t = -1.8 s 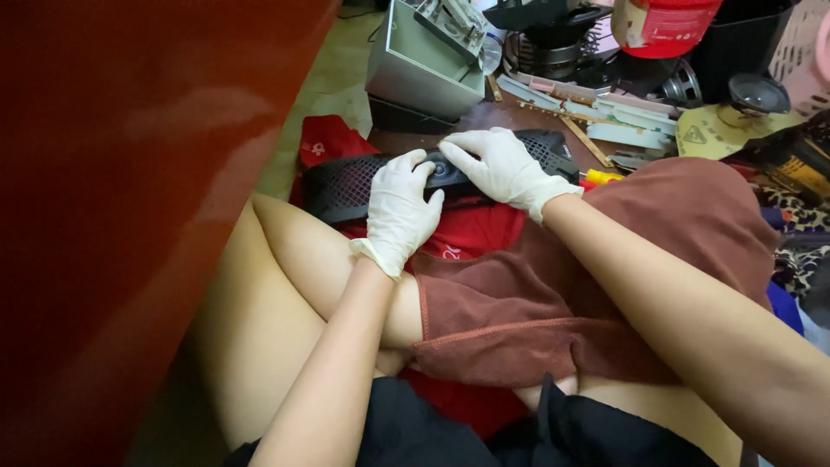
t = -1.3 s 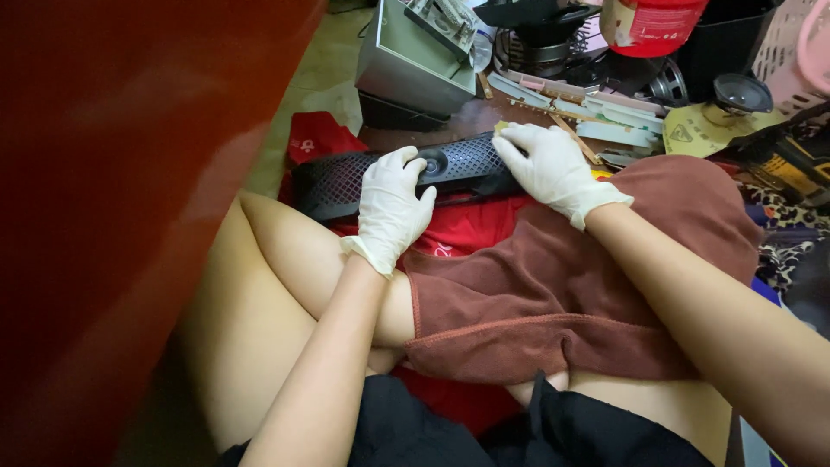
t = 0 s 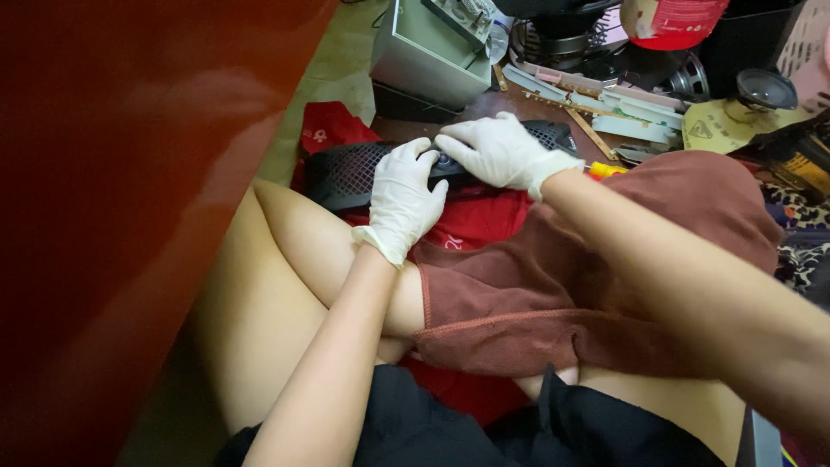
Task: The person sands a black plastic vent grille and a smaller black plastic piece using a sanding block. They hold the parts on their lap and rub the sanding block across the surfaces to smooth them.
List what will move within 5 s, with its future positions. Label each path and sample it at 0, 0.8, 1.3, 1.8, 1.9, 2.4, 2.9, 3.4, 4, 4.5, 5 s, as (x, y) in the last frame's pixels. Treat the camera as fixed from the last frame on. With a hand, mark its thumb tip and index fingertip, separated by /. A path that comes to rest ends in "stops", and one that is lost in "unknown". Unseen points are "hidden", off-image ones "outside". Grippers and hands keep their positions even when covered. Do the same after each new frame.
black plastic vent grille: (441, 162) (437, 162) (430, 163) (441, 158) (443, 158) (456, 154) (460, 151) (463, 151) (470, 160) stops
small yellow sanding block: hidden hidden hidden hidden (524, 115) (552, 117) (558, 112) (554, 110) (565, 103) (570, 113) (585, 114)
left hand: (445, 187)/(438, 158) (441, 186)/(433, 157) (438, 182)/(429, 159) (446, 179)/(437, 156) (447, 180)/(438, 156) (455, 180)/(449, 152) (464, 180)/(453, 148) (481, 202)/(458, 115) (474, 210)/(469, 127) (475, 211)/(472, 119) (475, 208)/(471, 117)
right hand: (438, 144)/(435, 144) (450, 117)/(466, 137) (402, 133)/(411, 147) (489, 123)/(495, 129) (514, 122)/(520, 125) (537, 138)/(546, 120) (544, 136)/(551, 113) (544, 143)/(544, 113) (547, 145)/(555, 103) (555, 143)/(563, 109) (565, 135)/(580, 113)

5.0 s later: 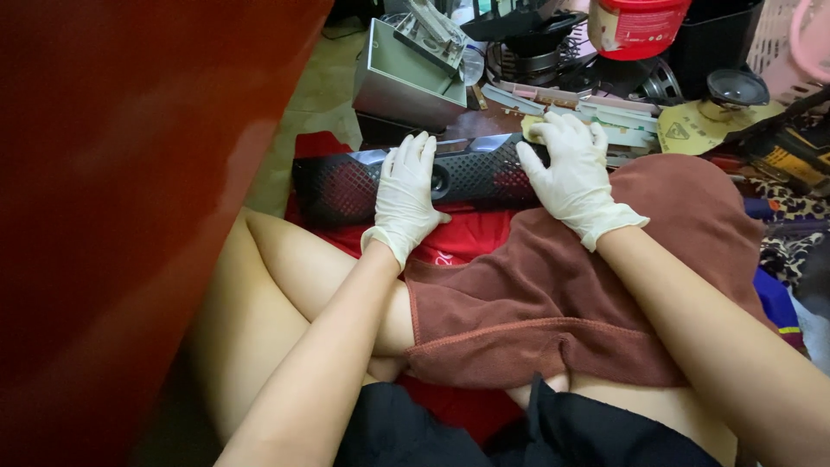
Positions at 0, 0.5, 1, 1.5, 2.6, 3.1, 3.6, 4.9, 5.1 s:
small yellow sanding block: (533, 127) (524, 126) (529, 124) (529, 123) (531, 122) (531, 124) (526, 131) (516, 129) (509, 132)
right hand: (516, 148)/(529, 127) (502, 158)/(522, 121) (507, 153)/(533, 120) (509, 146)/(532, 116) (518, 141)/(536, 114) (523, 136)/(533, 115) (531, 133)/(527, 125) (518, 135)/(516, 127) (511, 145)/(508, 129)

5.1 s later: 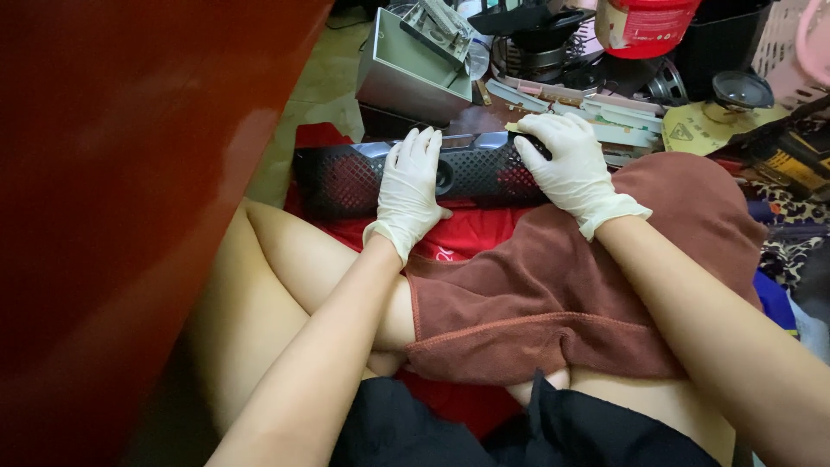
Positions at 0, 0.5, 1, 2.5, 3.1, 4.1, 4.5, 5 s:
small yellow sanding block: (515, 127) (515, 127) (513, 127) (508, 127) (497, 131) (483, 134) (499, 127) (493, 127)
right hand: (516, 141)/(514, 124) (512, 144)/(513, 123) (511, 143)/(511, 125) (500, 158)/(508, 125) (497, 170)/(498, 122) (481, 185)/(482, 129) (492, 165)/(499, 121) (490, 169)/(496, 121)

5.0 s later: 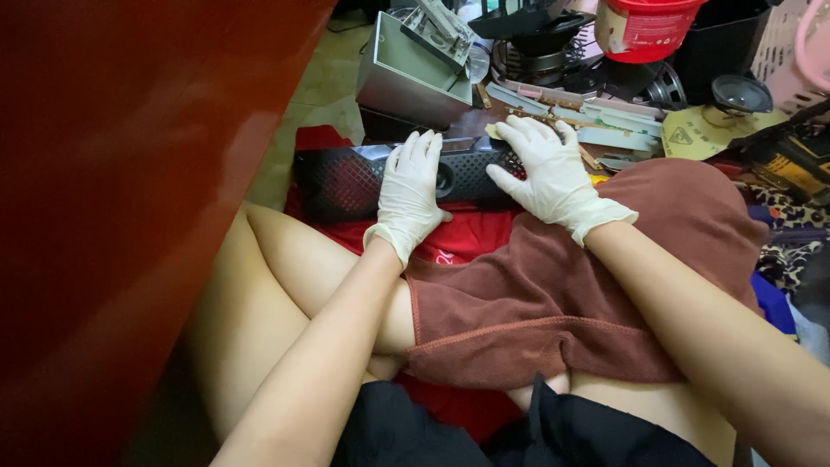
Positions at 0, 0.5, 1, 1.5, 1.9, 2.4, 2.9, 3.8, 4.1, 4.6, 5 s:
small yellow sanding block: (494, 131) (478, 144) (491, 144) (551, 121) (544, 123) (523, 131) (536, 130) (559, 115) (545, 121) (533, 118) (516, 129)
right hand: (491, 173)/(497, 124) (479, 189)/(476, 142) (487, 188)/(491, 143) (518, 151)/(549, 115) (519, 155)/(539, 117) (510, 161)/(516, 130) (518, 156)/(533, 126) (561, 128)/(561, 115) (554, 132)/(546, 122) (546, 126)/(536, 116) (533, 134)/(519, 125)

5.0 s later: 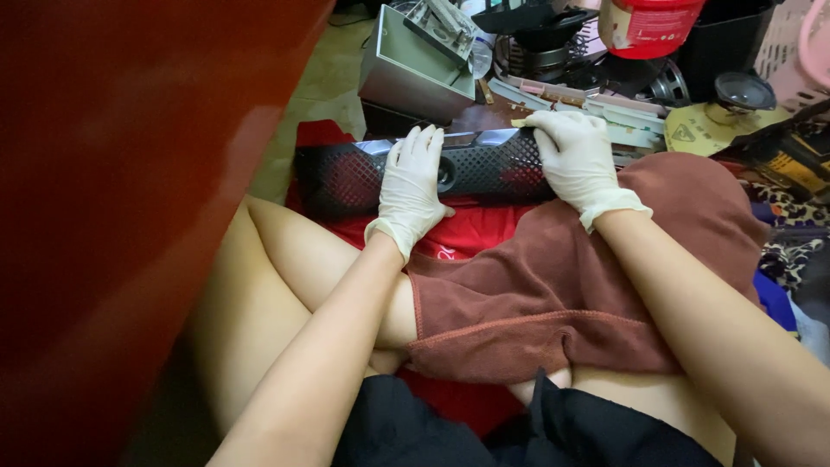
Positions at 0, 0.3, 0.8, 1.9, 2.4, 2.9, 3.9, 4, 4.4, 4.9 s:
small yellow sanding block: (521, 123) (545, 121) (532, 121) (500, 126) (505, 124) (492, 130) (523, 122) (510, 131) (518, 128) (553, 106)
right hand: (538, 129)/(524, 119) (560, 126)/(553, 118) (546, 125)/(535, 114) (501, 150)/(499, 120) (504, 145)/(504, 116) (506, 140)/(499, 126) (531, 123)/(528, 119) (518, 129)/(513, 126) (527, 129)/(523, 123) (559, 112)/(562, 112)

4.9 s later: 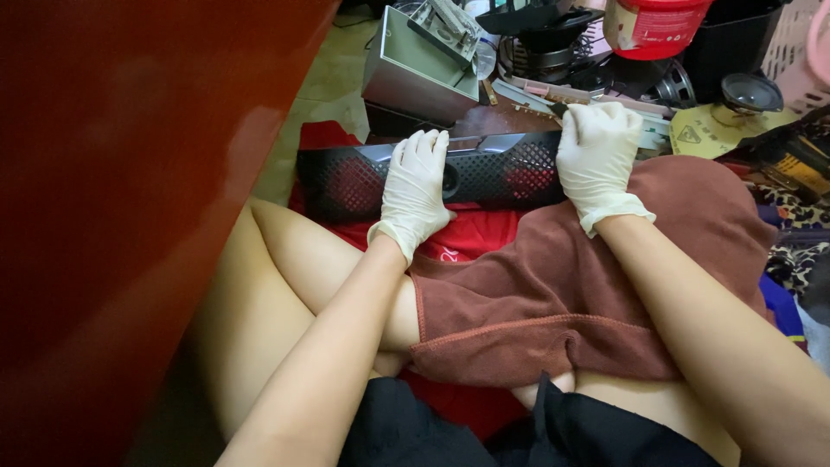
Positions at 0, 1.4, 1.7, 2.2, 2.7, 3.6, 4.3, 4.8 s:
black plastic vent grille: (442, 175) (397, 168) (404, 163) stops
small yellow sanding block: (556, 108) (542, 104) (528, 124) (498, 135) (497, 147) (495, 146) (498, 143) (494, 136)
left hand: (450, 217)/(444, 131) (399, 215)/(405, 135) (471, 195)/(447, 108) (500, 184)/(461, 129) (498, 187)/(460, 130) stops
right hand: (563, 114)/(566, 113) (554, 115)/(549, 102) (539, 132)/(533, 122) (499, 182)/(493, 146) (500, 183)/(489, 154) (501, 180)/(491, 148) (498, 177)/(492, 145) (492, 179)/(490, 138)

